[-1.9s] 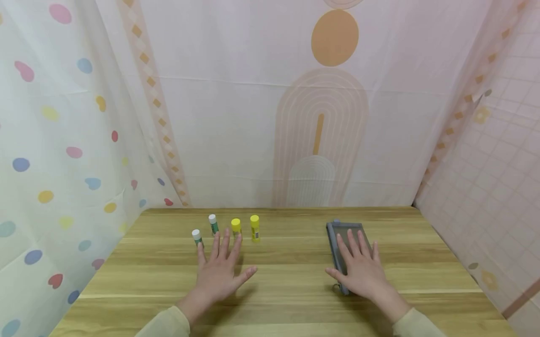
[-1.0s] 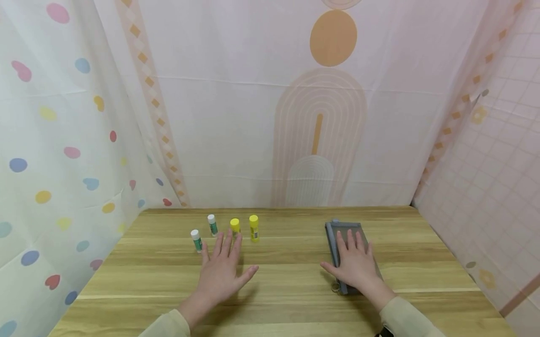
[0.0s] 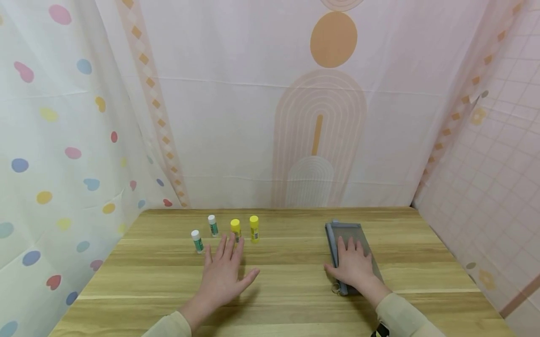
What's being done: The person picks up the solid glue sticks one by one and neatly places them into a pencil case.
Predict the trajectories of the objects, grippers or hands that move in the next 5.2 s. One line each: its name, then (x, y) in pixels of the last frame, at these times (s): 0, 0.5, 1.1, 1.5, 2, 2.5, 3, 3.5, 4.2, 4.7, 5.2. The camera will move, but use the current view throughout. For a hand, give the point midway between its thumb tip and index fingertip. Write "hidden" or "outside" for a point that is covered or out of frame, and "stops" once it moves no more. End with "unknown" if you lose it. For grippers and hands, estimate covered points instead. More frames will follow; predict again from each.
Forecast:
gray mesh pencil case: (350, 256) (350, 255) (343, 255) (338, 255) (333, 255) (329, 255) (325, 256) (322, 256) stops
left hand: (239, 252) (238, 253) (236, 250) (230, 245) (227, 241) (225, 236) (225, 235) (226, 233) (223, 233) (221, 229) (222, 228)
right hand: (320, 250) (322, 251) (315, 253) (310, 255) (305, 257) (301, 259) (298, 259) (297, 255) (297, 250) stops

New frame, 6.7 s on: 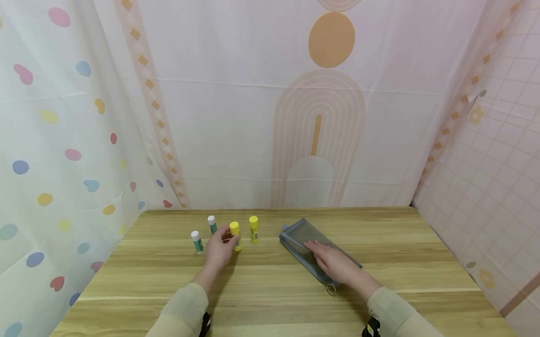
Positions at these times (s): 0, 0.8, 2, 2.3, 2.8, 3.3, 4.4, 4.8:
yellow glue stick: (236, 236) (246, 245) (281, 255) (288, 256) (292, 257) (297, 257) (303, 255) (315, 245)
left hand: (224, 231) (234, 238) (268, 248) (276, 249) (280, 250) (284, 250) stops

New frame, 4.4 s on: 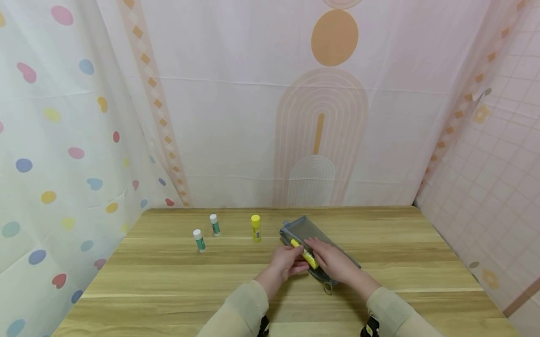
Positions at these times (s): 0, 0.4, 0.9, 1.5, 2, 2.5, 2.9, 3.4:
yellow glue stick: (305, 254) (316, 245) stops
left hand: (290, 247) (288, 246) (288, 246) (283, 242) (282, 240) (276, 240) (265, 242) (248, 240)

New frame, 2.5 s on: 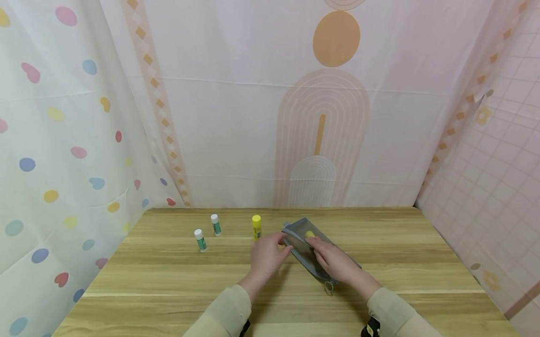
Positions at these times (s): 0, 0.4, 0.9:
left hand: (277, 240) (266, 242) (249, 240)

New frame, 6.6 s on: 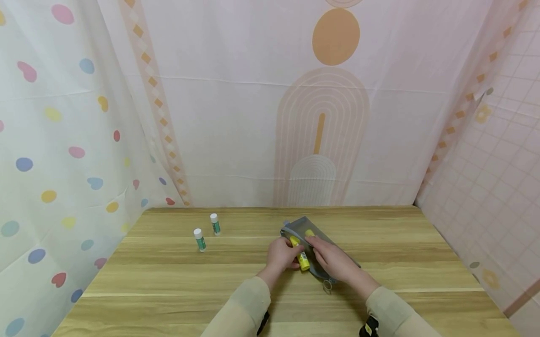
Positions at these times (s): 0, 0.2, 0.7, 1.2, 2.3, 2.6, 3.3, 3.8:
yellow glue stick: (300, 254) (301, 254) (310, 252) stops
left hand: (287, 247) (288, 247) (289, 248) (288, 249) (283, 250) (281, 249) (263, 236) unknown

